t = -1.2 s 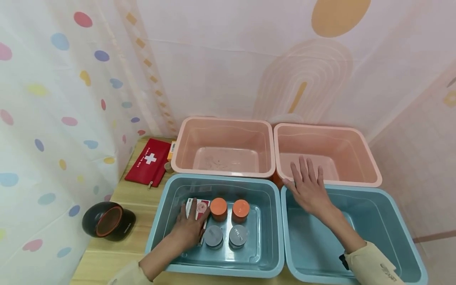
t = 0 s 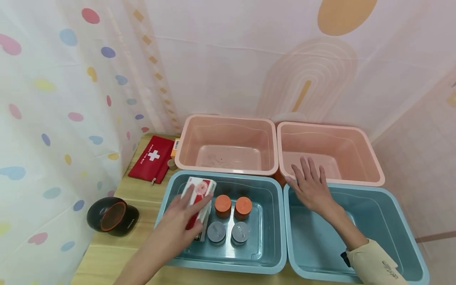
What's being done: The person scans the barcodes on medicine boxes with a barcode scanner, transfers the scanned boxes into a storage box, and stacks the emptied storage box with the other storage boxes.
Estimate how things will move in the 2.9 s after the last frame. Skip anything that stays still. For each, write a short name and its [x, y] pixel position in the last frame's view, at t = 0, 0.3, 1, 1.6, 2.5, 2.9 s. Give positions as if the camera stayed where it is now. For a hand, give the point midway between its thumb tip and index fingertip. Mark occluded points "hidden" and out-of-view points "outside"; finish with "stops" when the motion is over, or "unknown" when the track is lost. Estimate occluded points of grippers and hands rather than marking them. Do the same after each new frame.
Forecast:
red and white medicine box: [195, 202] [136, 200] [133, 205] [143, 207] [134, 212] [131, 207]
left hand: [196, 210] [145, 205] [140, 211] [148, 213] [140, 221] [136, 212]

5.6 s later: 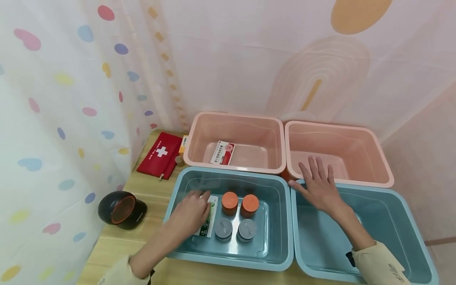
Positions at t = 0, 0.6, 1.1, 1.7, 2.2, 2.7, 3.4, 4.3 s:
green and white medicine box: [208, 218] [203, 212] [206, 209] [203, 197] [159, 199] [135, 209] [139, 217] [143, 196]
left hand: [200, 200] [207, 227] [207, 220] [206, 212] [163, 218] [142, 207] [145, 219] [148, 204]

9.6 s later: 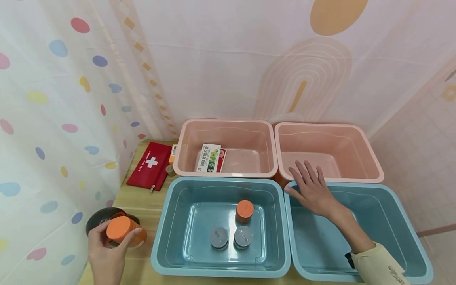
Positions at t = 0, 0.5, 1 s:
orange bottle: [127, 232] [127, 193] [227, 137]
left hand: [117, 219] [116, 185] [219, 132]

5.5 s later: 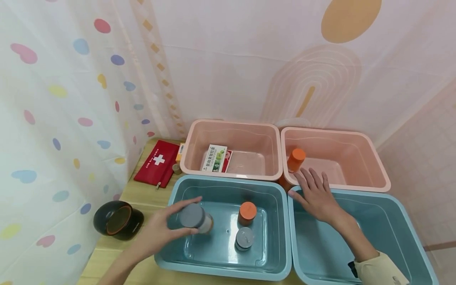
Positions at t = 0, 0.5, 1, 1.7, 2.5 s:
gray-capped bottle: [196, 219] [115, 216] [125, 221] [145, 174] [301, 136]
left hand: [190, 212] [108, 207] [117, 213] [141, 166] [297, 131]

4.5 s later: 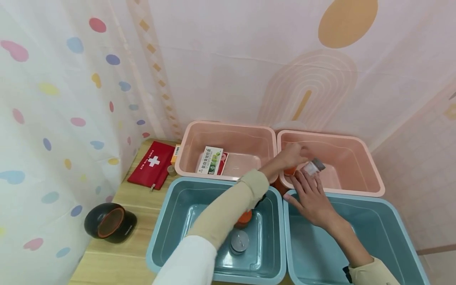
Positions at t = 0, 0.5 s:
left hand: [296, 152] [255, 167]

